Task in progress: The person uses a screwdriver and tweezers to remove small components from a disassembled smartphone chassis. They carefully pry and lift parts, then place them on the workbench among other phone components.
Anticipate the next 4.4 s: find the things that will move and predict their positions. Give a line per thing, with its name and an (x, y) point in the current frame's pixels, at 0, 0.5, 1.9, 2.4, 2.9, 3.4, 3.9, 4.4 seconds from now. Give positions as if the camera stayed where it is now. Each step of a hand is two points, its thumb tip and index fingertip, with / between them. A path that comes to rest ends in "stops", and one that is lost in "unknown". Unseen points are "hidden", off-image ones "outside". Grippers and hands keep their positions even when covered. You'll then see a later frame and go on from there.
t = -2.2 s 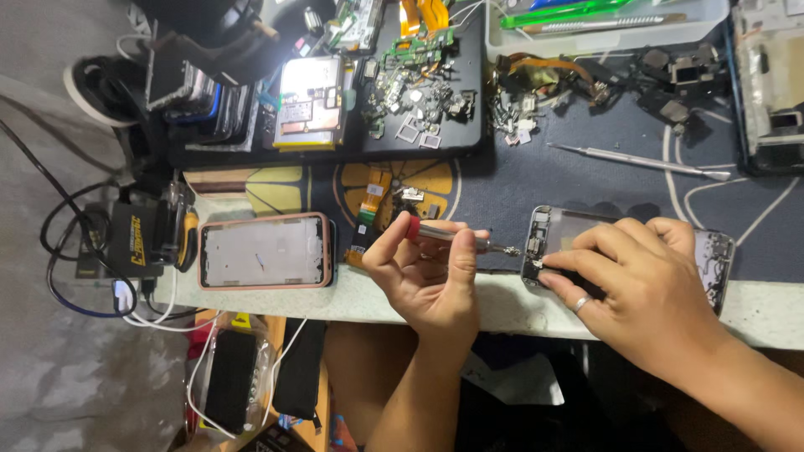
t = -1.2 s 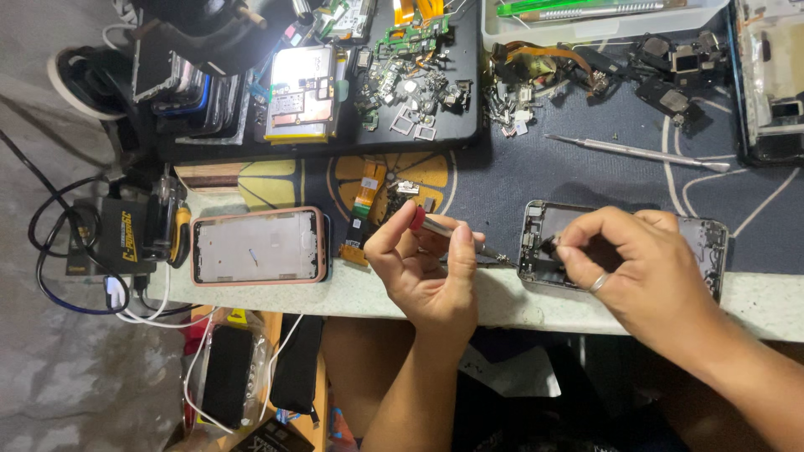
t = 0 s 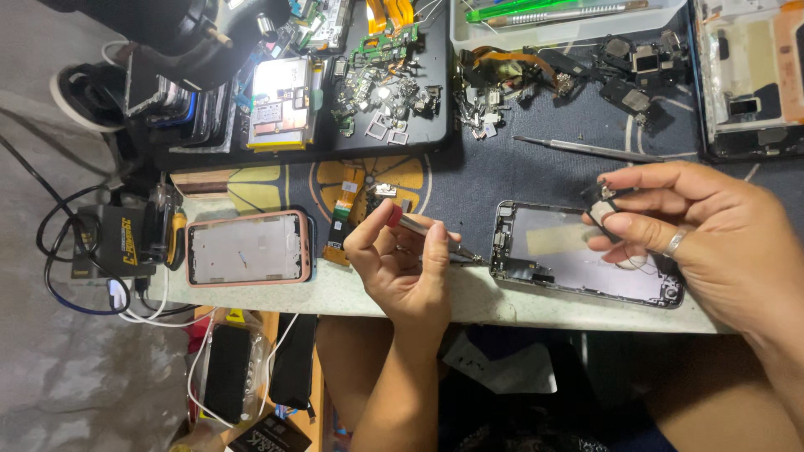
red-capped precision screwdriver: (432, 236) (441, 236) (474, 232) (471, 228) (465, 228) (467, 244) (497, 264) (488, 254)
black loudspeaker module: (603, 213) (592, 205) (557, 236) (537, 236) (542, 229) (623, 154) (398, 192) (405, 219)
left hand: (439, 230)/(388, 205) (449, 236)/(399, 210) (513, 239)/(506, 235) (511, 238)/(515, 216) (514, 250)/(511, 220) (512, 264)/(504, 255) (525, 297)/(512, 282) (508, 286)/(501, 268)
right hand: (620, 217)/(608, 185) (614, 219)/(602, 191) (561, 249)/(579, 203) (567, 264)/(574, 249) (576, 235)/(582, 217) (646, 172)/(649, 160) (398, 192)/(388, 167) (369, 171)/(361, 161)

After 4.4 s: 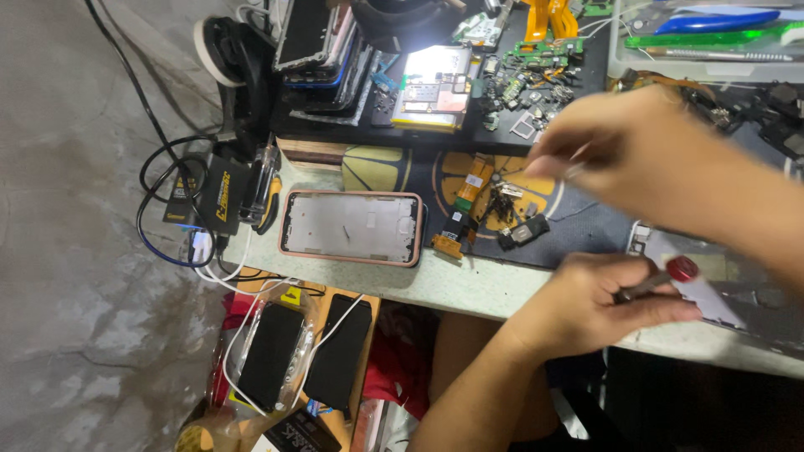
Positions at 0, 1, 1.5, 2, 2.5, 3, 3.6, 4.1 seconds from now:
red-capped precision screwdriver: (648, 284) (565, 251) (622, 254) (603, 257) (634, 273) (666, 289) hidden hidden
silver smartphone chassis: (722, 282) (743, 298) (731, 296) (740, 291) (746, 292) (749, 293) (748, 296) (747, 289)
left hand: (676, 318)/(658, 300) (534, 226)/(576, 225) (639, 258)/(623, 238) (616, 255)/(559, 214) (642, 273)/(615, 238) (679, 292)/(671, 262) (705, 308)/(729, 282) (725, 315)/(764, 295)
right hand: (549, 179)/(541, 169) (730, 341)/(716, 279) (725, 342)/(713, 293) (695, 338)/(692, 308) (697, 323)/(705, 303) (695, 325)/(709, 307) (693, 327)/(705, 305) (705, 328)/(707, 302)

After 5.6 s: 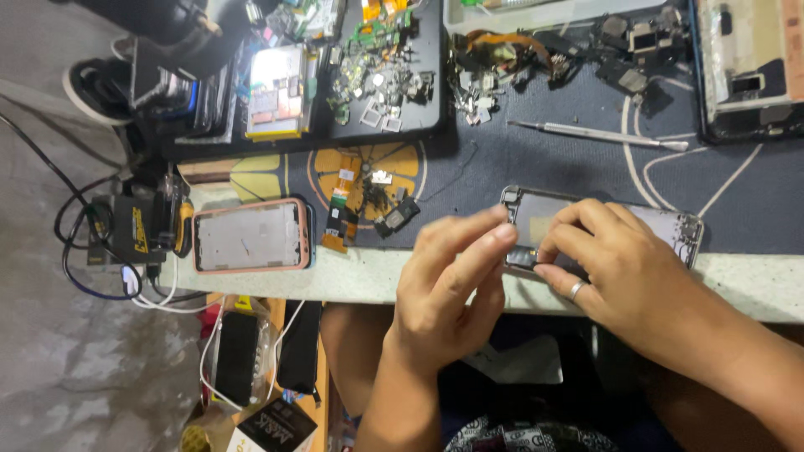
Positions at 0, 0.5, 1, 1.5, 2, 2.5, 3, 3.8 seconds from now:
red-capped precision screwdriver: hidden hidden hidden hidden (480, 259) (446, 249) (463, 249) (418, 228)
left hand: (500, 257)/(501, 232) (509, 254)/(505, 229) (506, 256)/(498, 224) (511, 261)/(499, 233) (493, 257)/(457, 228) (461, 245)/(399, 217) (483, 250)/(413, 215) (431, 232)/(366, 202)

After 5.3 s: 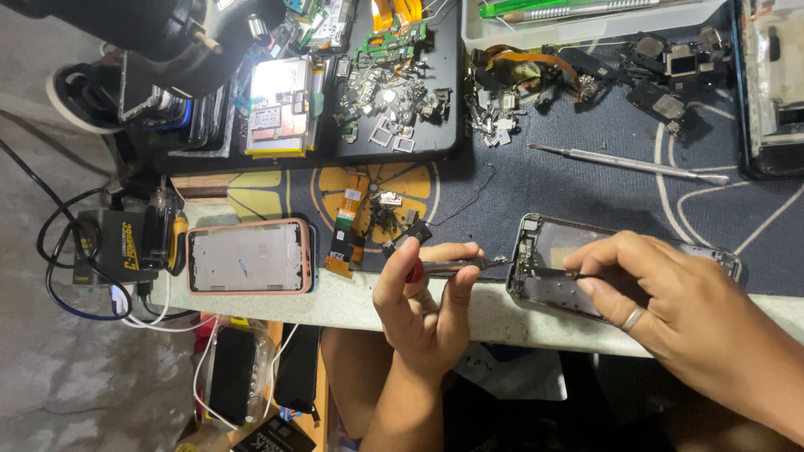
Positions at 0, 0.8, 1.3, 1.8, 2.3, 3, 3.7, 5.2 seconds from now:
red-capped precision screwdriver: (452, 266) (453, 264) (476, 241) (492, 241) (494, 240) (490, 242) (496, 241) (513, 242)
black charging port flex cable: (540, 270) (534, 285) (537, 285) stops
left hand: (471, 271)/(411, 244) (473, 270)/(412, 246) (493, 244)/(438, 227) (505, 245)/(472, 225) (505, 245)/(477, 223) (504, 244)/(471, 225) (508, 244)/(478, 225) (516, 247)/(504, 226)
right hand: (588, 290)/(588, 268) (577, 329)/(574, 308) (578, 321)/(579, 300) (581, 321)/(588, 300) (589, 324)/(594, 300) (596, 312)/(606, 300) (580, 324)/(581, 313) (590, 316)/(601, 301)

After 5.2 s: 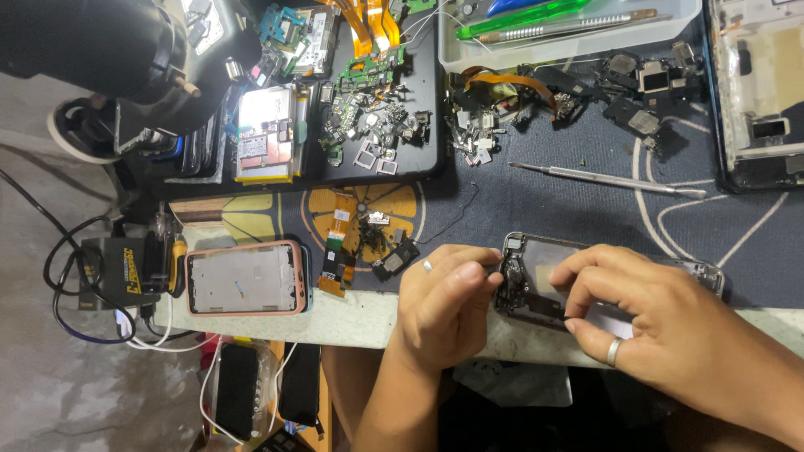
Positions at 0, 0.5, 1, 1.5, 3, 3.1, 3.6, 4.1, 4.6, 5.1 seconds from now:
red-capped precision screwdriver: (490, 269) (494, 261) (470, 273) (494, 269) (445, 258) (449, 280) (478, 335) (479, 341) stops
black charging port flex cable: (528, 299) (531, 297) (529, 297) (538, 294) (528, 294) (533, 298) (533, 293) (536, 293) (534, 292) (537, 285)
left hand: (496, 270)/(476, 257) (503, 262)/(480, 249) (488, 269)/(451, 262) (499, 265)/(483, 254) (472, 261)/(431, 257) (470, 280)/(429, 293) (488, 317)/(462, 363) (493, 338)/(468, 362) (491, 347)/(469, 358) (495, 332)/(473, 364)
right hand: (577, 333)/(587, 318) (577, 333)/(585, 317) (575, 331)/(586, 316) (584, 327)/(596, 317) (576, 327)/(590, 315) (580, 330)/(593, 316) (581, 329)/(588, 315) (583, 325)/(592, 312) (580, 324)/(589, 311) (588, 322)/(599, 309)

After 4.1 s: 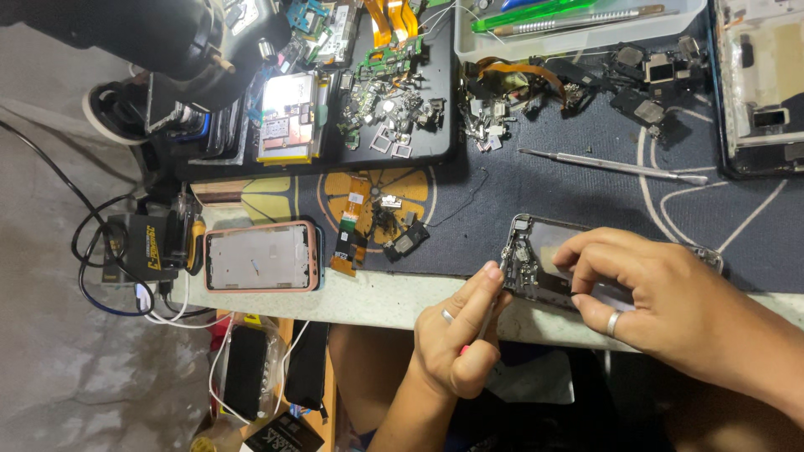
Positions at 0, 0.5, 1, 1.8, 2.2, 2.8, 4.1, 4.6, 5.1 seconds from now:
red-capped precision screwdriver: (485, 316) (486, 316) (488, 316) (488, 326) (489, 298) (432, 265) (587, 92) (526, 59) (588, 83)
black charging port flex cable: (540, 276) (539, 275) (542, 269) (541, 269) (542, 265) (568, 243) (670, 190) (584, 78) (662, 118)
left hand: (498, 314)/(474, 336) (496, 322)/(475, 332) (500, 309)/(479, 337) (500, 327)/(482, 337) (498, 302)/(470, 333) (449, 266)/(389, 271) (619, 178)/(609, 174) (561, 103)/(542, 105) (629, 122)/(625, 140)
right hand: (585, 306)/(594, 294) (583, 306)/(592, 294) (590, 303)/(601, 292) (588, 304)/(599, 293) (588, 306)/(597, 292) (608, 283)/(607, 271) (727, 191)/(665, 195) (633, 252)/(636, 215) (735, 155)/(713, 141)

